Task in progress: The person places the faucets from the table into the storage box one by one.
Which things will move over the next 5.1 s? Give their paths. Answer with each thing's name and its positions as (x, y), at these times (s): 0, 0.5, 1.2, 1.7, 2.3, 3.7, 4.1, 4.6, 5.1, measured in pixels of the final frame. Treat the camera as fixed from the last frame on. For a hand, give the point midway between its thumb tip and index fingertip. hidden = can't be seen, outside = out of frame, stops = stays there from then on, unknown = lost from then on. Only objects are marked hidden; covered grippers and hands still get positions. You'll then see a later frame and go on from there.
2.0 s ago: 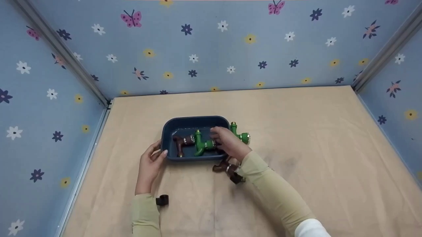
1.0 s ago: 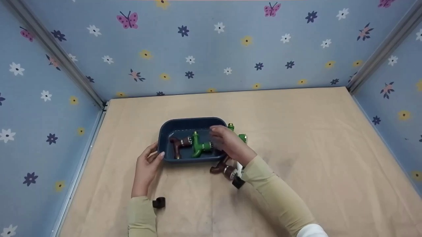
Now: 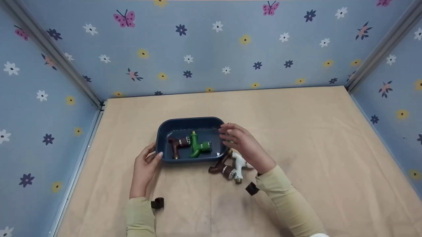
right hand: (219, 126) (227, 128) (240, 133) (245, 136) (250, 139) (251, 147) (251, 148) stops

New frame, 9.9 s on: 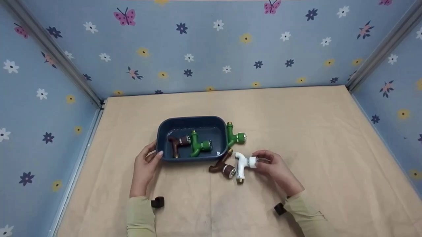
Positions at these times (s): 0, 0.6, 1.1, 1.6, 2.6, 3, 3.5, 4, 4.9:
white faucet: (245, 163) (251, 162) (253, 157) (247, 152) (224, 142) (220, 140) (214, 138) (210, 136) (201, 137)
right hand: (249, 158) (256, 157) (258, 152) (253, 147) (231, 137) (226, 134) (221, 132) (216, 131) (206, 131)

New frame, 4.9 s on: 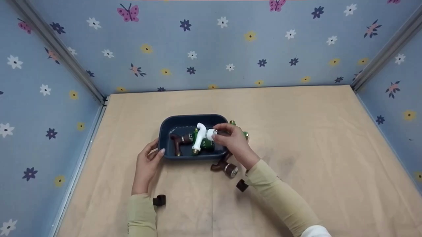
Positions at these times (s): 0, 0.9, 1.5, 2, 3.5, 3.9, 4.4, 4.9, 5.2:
white faucet: (203, 135) (197, 137) (192, 138) (190, 139) (186, 139) stops
right hand: (209, 129) (201, 131) (195, 133) (193, 133) (191, 129) (192, 125) (196, 122) (202, 125) (206, 126)

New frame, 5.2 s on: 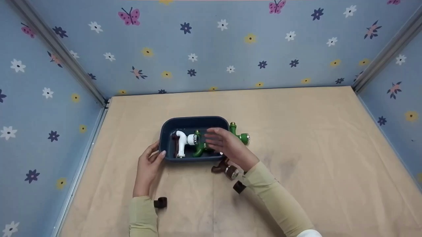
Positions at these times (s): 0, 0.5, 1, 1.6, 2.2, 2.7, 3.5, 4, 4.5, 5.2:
right hand: (206, 127) (212, 129) (217, 131) (223, 135) (228, 141) (234, 145) (236, 148) (233, 154) (232, 159) (229, 164)

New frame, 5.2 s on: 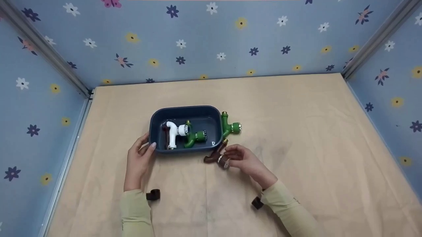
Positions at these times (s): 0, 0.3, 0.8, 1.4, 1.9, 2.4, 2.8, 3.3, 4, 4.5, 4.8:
brown faucet: (218, 157) (218, 157) (218, 157) (218, 157) (218, 157) (221, 157) (222, 158) (225, 157) (230, 160) (233, 159) (233, 157)
right hand: (221, 154) (221, 155) (220, 156) (220, 156) (220, 155) (223, 153) (227, 153) (230, 153) (235, 156) (238, 155) (239, 154)

